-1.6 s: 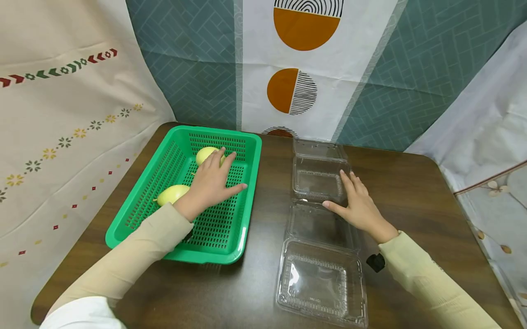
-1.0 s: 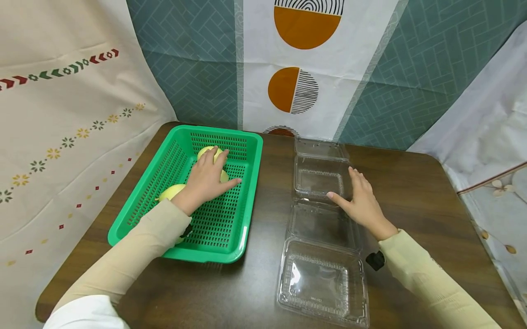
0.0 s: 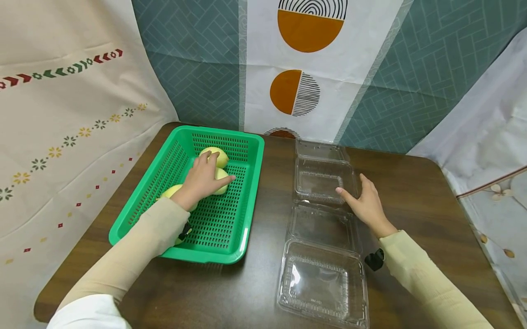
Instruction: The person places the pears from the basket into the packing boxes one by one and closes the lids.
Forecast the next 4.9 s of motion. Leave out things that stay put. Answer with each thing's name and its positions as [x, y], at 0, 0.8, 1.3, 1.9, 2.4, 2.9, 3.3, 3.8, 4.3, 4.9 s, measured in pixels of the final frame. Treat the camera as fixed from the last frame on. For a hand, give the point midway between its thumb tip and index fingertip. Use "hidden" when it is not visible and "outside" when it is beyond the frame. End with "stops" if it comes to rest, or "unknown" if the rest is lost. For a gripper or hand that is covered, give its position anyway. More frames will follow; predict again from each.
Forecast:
left hand: [223, 165] [217, 169] [214, 172] [211, 175] [212, 173] [212, 175] [212, 176] stops

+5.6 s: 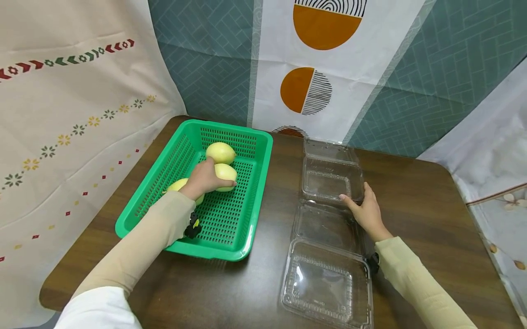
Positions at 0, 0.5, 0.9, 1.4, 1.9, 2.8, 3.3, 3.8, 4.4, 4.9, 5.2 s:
pale yellow pear: [223, 176] [222, 174] [223, 173] [226, 172] [229, 171] [235, 161] [239, 157] [244, 153] [248, 150] [251, 147] [255, 146]
left hand: [222, 173] [221, 171] [223, 169] [225, 169] [227, 169] [235, 160] [238, 156] [243, 151] [248, 149] [252, 147] [258, 146]

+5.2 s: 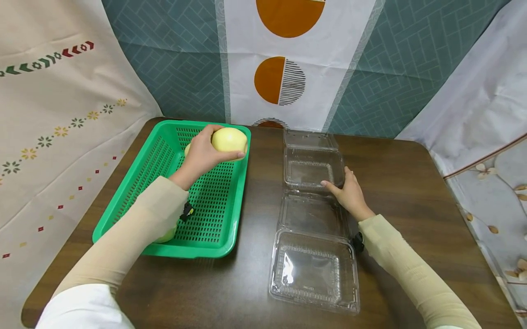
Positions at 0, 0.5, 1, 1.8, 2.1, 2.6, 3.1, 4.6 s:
pale yellow pear: [229, 142] [233, 137] [245, 133] [263, 132] [269, 132] [276, 132] [283, 132] [308, 144]
left hand: [231, 141] [235, 136] [247, 132] [265, 132] [270, 132] [278, 132] [285, 132] [310, 146]

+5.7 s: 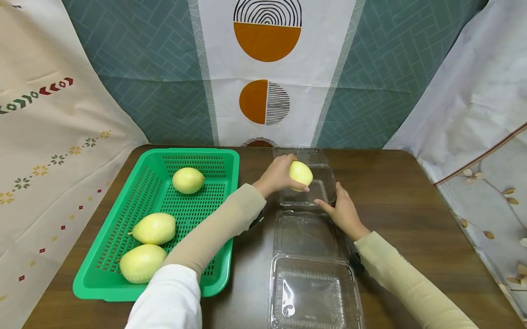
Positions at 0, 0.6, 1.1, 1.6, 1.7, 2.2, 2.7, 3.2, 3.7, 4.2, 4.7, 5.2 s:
pale yellow pear: [299, 175] [298, 181] [298, 184] [297, 185] [297, 186] [297, 188] [296, 189] [296, 190] [296, 189] [297, 186] [305, 184] [305, 184]
left hand: [301, 175] [301, 180] [300, 183] [300, 186] [299, 187] [299, 189] [299, 188] [299, 187] [299, 186] [301, 182] stops

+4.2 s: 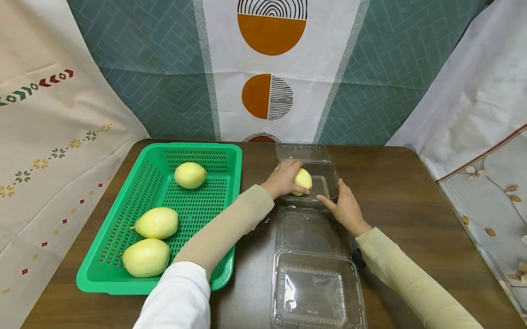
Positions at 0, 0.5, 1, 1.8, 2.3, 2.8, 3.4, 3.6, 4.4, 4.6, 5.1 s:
left hand: [304, 178] [306, 178] [305, 178] [304, 170] [299, 167] [295, 165] [291, 164] [290, 162] [270, 155] [266, 154] [256, 153]

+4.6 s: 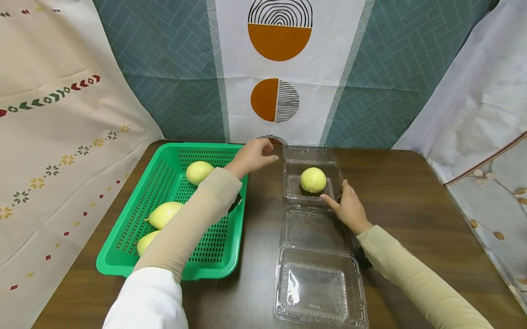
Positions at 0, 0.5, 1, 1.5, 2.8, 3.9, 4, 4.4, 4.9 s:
left hand: [272, 154] [262, 153] [251, 155] [240, 156] [224, 162] [209, 165] [209, 165] [207, 169] [204, 168]

